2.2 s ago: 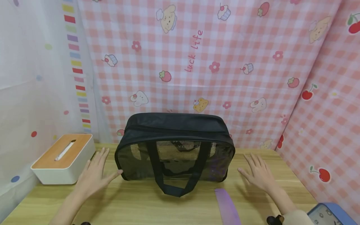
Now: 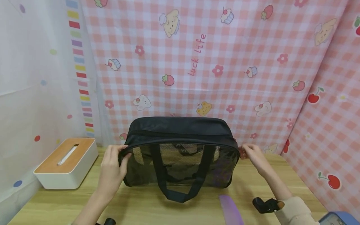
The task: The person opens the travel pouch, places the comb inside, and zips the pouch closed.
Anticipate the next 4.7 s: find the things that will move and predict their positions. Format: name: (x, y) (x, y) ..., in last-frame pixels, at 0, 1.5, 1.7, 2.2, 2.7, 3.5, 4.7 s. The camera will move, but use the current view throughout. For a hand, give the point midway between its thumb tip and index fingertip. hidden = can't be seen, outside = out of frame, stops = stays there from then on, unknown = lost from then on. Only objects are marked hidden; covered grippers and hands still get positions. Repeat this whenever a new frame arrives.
right hand: (237, 147) (224, 130) (225, 129) (215, 128) (200, 127) (179, 128) (141, 131)

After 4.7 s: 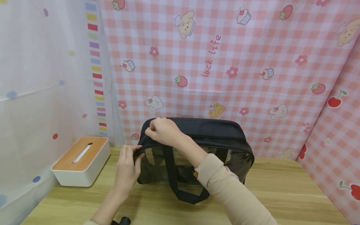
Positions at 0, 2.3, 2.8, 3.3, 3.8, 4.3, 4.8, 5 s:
purple plastic comb: hidden (242, 216) (244, 182) (224, 127) (211, 139) (201, 153) (192, 161) (191, 180)
left hand: (143, 149) (186, 129) unknown
right hand: (155, 131) (252, 213) (255, 166) (236, 125) (217, 137) (204, 141) (196, 147) (198, 143)

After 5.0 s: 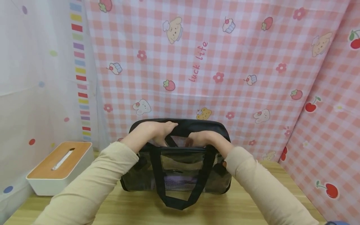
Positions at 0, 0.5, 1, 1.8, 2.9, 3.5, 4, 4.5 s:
left hand: (174, 134) (170, 131) (142, 144) (132, 156) stops
right hand: (186, 147) (188, 142) (171, 137) (128, 142) (147, 141) (151, 140) (155, 139) (159, 140)

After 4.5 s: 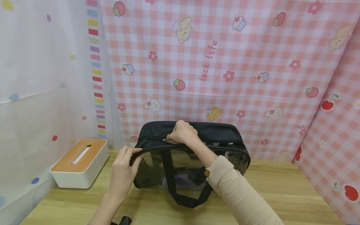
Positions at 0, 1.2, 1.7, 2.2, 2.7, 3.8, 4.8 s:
right hand: (170, 138) (176, 139) (183, 139) (191, 139) (194, 139) (215, 137) (237, 138)

